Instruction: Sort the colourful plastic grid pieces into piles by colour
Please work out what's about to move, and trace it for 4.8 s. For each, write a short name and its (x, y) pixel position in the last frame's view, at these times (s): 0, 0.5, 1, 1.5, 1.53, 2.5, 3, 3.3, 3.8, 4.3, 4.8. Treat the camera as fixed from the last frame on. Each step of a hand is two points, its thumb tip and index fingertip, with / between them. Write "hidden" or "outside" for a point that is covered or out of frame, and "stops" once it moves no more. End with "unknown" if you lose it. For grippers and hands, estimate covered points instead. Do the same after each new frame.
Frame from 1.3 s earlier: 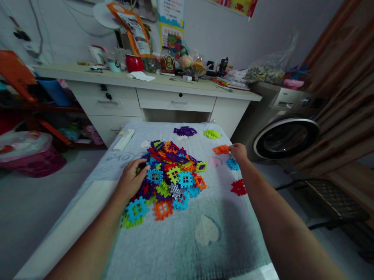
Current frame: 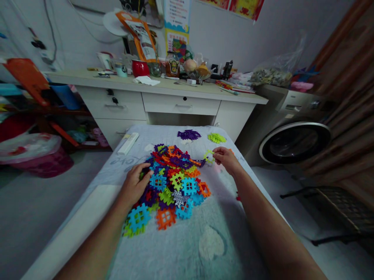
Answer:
lime green grid piece: (209, 157) (215, 138) (216, 138) hidden hidden hidden hidden hidden hidden hidden hidden
purple grid piece: hidden (210, 158) (210, 158) (210, 158) (209, 157) (190, 140) hidden hidden hidden hidden hidden
purple open-frame grid piece: hidden (202, 162) (202, 162) (202, 162) (202, 162) (202, 162) (202, 162) (202, 162) (204, 161) (202, 152) (191, 137)
right hand: (213, 155)/(214, 153) (216, 137)/(218, 136) unknown

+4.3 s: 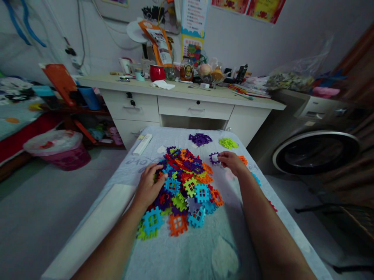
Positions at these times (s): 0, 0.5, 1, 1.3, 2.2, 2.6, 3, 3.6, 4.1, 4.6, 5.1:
purple open-frame grid piece: (215, 158) (204, 142) hidden hidden hidden hidden hidden hidden hidden hidden hidden
orange grid piece: (207, 169) (207, 169) (207, 169) (207, 168) (231, 159) (236, 160) (233, 161) stops
purple grid piece: hidden hidden hidden hidden hidden hidden hidden hidden (200, 171) (201, 165) (203, 144)
right hand: (217, 159)/(219, 158) (205, 141)/(208, 141) (209, 147)/(210, 145) (209, 169)/(207, 164) (235, 159)/(235, 158) (242, 160)/(241, 159) (240, 163)/(236, 164) (218, 166)/(214, 165) (200, 177)/(198, 170) (206, 165)/(207, 168) (206, 143)/(206, 147)

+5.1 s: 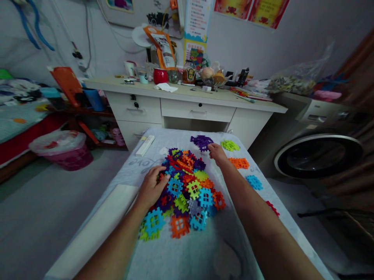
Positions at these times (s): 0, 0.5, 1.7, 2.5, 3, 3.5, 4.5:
purple grid piece: (205, 146) (198, 142) hidden hidden hidden hidden hidden
purple lattice grid piece: (200, 164) (200, 164) (204, 160) (210, 163) (211, 162) (201, 143) hidden
right hand: (208, 145)/(208, 149) (200, 143)/(201, 143) (207, 160)/(208, 158) (214, 166)/(211, 156) (214, 164)/(213, 159) (202, 140)/(207, 141) unknown

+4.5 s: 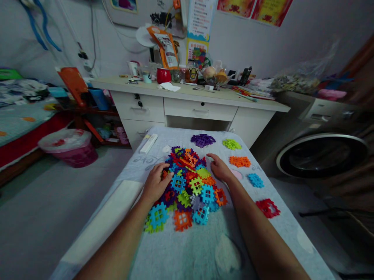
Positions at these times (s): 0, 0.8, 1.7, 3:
red grid piece: hidden (207, 165) (223, 159) (265, 203)

